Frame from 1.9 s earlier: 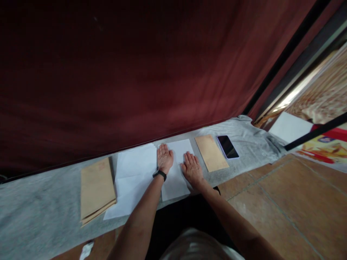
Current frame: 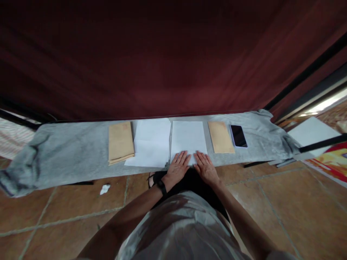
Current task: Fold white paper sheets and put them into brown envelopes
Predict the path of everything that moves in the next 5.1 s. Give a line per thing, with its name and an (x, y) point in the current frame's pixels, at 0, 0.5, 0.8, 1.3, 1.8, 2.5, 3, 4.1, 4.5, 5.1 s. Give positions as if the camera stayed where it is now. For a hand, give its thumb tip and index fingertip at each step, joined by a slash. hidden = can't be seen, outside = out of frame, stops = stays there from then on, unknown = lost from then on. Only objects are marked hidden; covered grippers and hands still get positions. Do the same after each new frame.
left hand: (189, 167)/(191, 156) (189, 167)/(191, 157) (190, 167)/(192, 157) (191, 167)/(191, 157) (191, 171)/(190, 157) (196, 158)/(196, 149) (193, 149)/(191, 140) (192, 134)/(191, 127) (192, 148)/(192, 139) (187, 165)/(189, 156)
right hand: (195, 167)/(194, 155) (203, 166)/(197, 156) (209, 164)/(200, 154) (193, 161)/(191, 152) (199, 161)/(200, 151) stops

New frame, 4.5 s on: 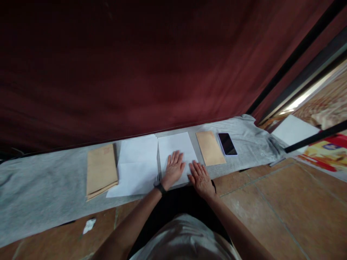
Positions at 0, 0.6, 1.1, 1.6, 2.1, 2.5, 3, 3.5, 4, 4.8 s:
white paper sheet: (178, 157) (177, 158) (177, 158) (177, 159) (180, 166) (180, 169) (180, 172) (181, 170) (179, 162) (179, 156)
left hand: (183, 163)/(182, 153) (179, 184)/(180, 173) (172, 184)/(179, 175) (172, 186)/(179, 177) (159, 196)/(172, 182) (156, 198)/(171, 186) (156, 193)/(169, 185) (156, 188)/(169, 182) (163, 175)/(166, 173) (163, 166)/(163, 162)
right hand: (190, 176)/(190, 165) (190, 176)/(190, 165) (181, 180)/(179, 170) (195, 183)/(190, 174) (203, 189)/(194, 185) (209, 192)/(197, 184) (209, 191)/(195, 185) (205, 183)/(195, 180) (201, 173)/(196, 170) (197, 163)/(197, 155)

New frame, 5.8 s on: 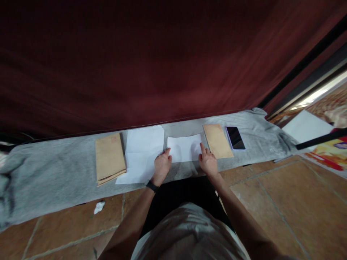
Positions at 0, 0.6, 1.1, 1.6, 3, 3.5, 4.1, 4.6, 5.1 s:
left hand: (169, 156)/(169, 149) (170, 156)/(170, 150) (170, 157)/(171, 150) (174, 157)/(176, 151) (185, 155)/(183, 145) (189, 148)/(188, 140) (183, 149)/(181, 140) (185, 149)/(180, 140) (186, 155)/(183, 146)
right hand: (201, 155)/(202, 144) (196, 155)/(196, 147) (185, 159)/(185, 150) (194, 157)/(194, 149) (191, 154)/(190, 147) (189, 153)/(187, 144) (184, 147)/(184, 140) (192, 147)/(194, 138) (192, 146)/(194, 138)

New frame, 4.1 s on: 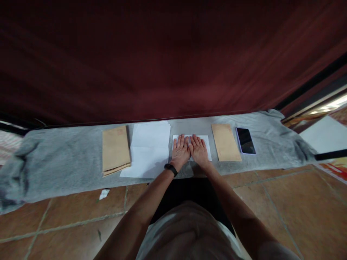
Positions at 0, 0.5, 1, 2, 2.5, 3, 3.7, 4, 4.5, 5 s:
left hand: (189, 147)/(187, 138) (190, 147)/(187, 137) (191, 154)/(189, 144) (187, 161)/(183, 150) (187, 161)/(182, 150) (187, 161)/(182, 150) (186, 163)/(185, 150) (185, 168)/(191, 156) (184, 167)/(190, 158) (184, 169)/(190, 159)
right hand: (190, 145)/(190, 138) (198, 146)/(201, 137) (198, 146)/(201, 137) (190, 148)/(191, 139) (199, 141)/(200, 135) (200, 138)/(198, 136) (208, 147)/(207, 148) (206, 154)/(206, 154) (203, 158)/(202, 151) (199, 162)/(200, 151)

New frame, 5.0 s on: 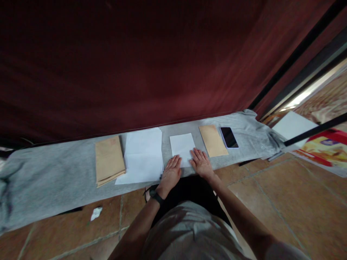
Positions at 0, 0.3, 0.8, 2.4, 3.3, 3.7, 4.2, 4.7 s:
left hand: (178, 169)/(182, 159) (187, 168)/(187, 158) (174, 151)/(173, 145) (175, 151)/(178, 148) (185, 157)/(180, 159) (187, 162)/(188, 157) (177, 162)/(182, 157) (183, 167)/(188, 164)
right hand: (191, 161)/(191, 152) (191, 161)/(191, 151) (191, 161)/(191, 151) (203, 153)/(199, 150) (186, 154)/(184, 147) (187, 158)/(185, 150) (189, 159)/(187, 151) (187, 155)/(186, 149)

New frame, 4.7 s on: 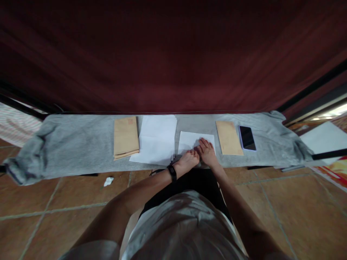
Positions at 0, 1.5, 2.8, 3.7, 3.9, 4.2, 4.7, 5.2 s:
left hand: (194, 158)/(198, 156) (197, 146)/(198, 138) (191, 147)/(188, 138) (194, 146)/(193, 137) (195, 143)/(195, 135) (191, 142)/(190, 133) (191, 142)/(189, 133) (196, 148)/(195, 139)
right hand: (199, 148)/(198, 141) (200, 144)/(201, 136) (200, 143)/(201, 136) (199, 146)/(201, 138) (199, 146)/(201, 138) (199, 146)/(201, 138) (199, 144)/(202, 136) (201, 144)/(205, 136)

